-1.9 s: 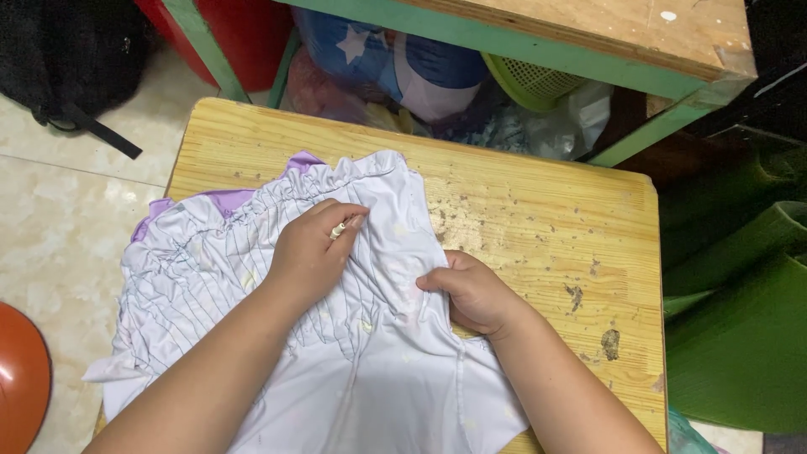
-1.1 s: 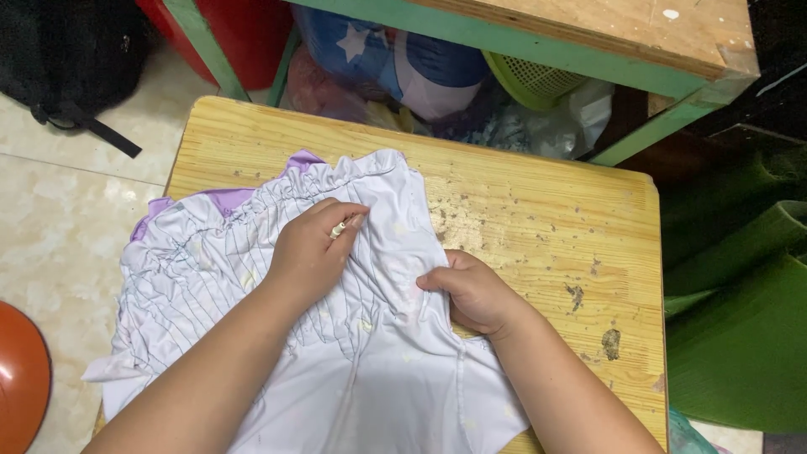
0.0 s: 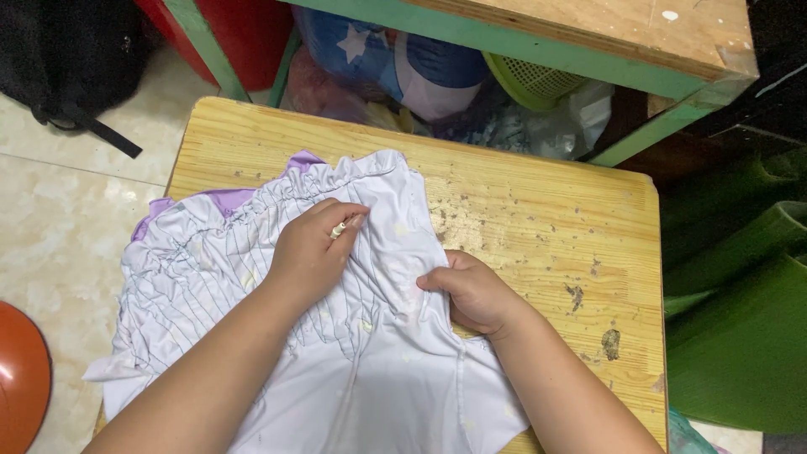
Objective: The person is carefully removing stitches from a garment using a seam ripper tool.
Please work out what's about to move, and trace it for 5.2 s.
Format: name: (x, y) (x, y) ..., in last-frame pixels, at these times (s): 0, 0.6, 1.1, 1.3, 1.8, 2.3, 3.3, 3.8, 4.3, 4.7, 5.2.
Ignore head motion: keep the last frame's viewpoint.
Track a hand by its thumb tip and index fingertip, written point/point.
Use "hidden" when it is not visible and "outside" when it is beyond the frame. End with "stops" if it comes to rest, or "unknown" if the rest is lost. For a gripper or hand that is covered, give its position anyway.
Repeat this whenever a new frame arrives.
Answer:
small cream-handled seam ripper: (338, 231) (338, 230) (339, 230) (338, 231) (338, 231) (339, 231) (339, 232) (366, 268) (368, 264) (343, 277) (373, 334)
left hand: (356, 218)/(367, 213) (356, 218)/(367, 213) (356, 217)/(367, 212) (356, 216)/(366, 210) (357, 219)/(367, 212) (356, 216)/(367, 211) (357, 220)/(368, 212) (374, 260)/(393, 257) (380, 247)/(390, 244) (362, 273)/(373, 255) (398, 324)/(381, 313)
right hand: (420, 284)/(401, 272) (421, 283)/(401, 272) (420, 283)/(400, 273) (420, 283)/(400, 273) (419, 284)/(399, 272) (420, 283)/(400, 273) (420, 283)/(401, 272) (422, 275)/(403, 265) (401, 288)/(396, 273) (407, 268)/(399, 259) (411, 272)/(401, 264)

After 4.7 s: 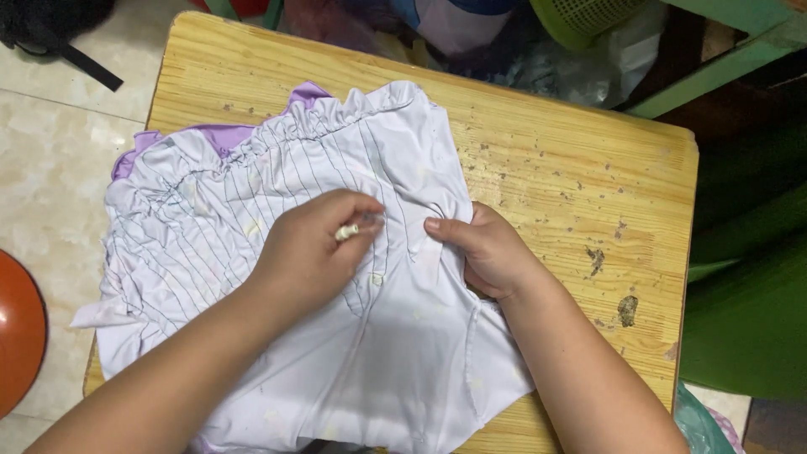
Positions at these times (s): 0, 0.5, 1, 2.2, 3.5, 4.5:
small cream-handled seam ripper: (349, 231) (380, 292) (371, 265) stops
left hand: (370, 227)/(382, 208) (408, 283)/(389, 271) (396, 259)/(390, 259) (392, 253)/(382, 267) (392, 250)/(385, 263) (395, 254)/(388, 262)
right hand: (419, 224)/(411, 213) (423, 228)/(412, 220) (408, 266)/(403, 227) (398, 287)/(390, 242) (393, 270)/(388, 239) (389, 281)/(388, 243)

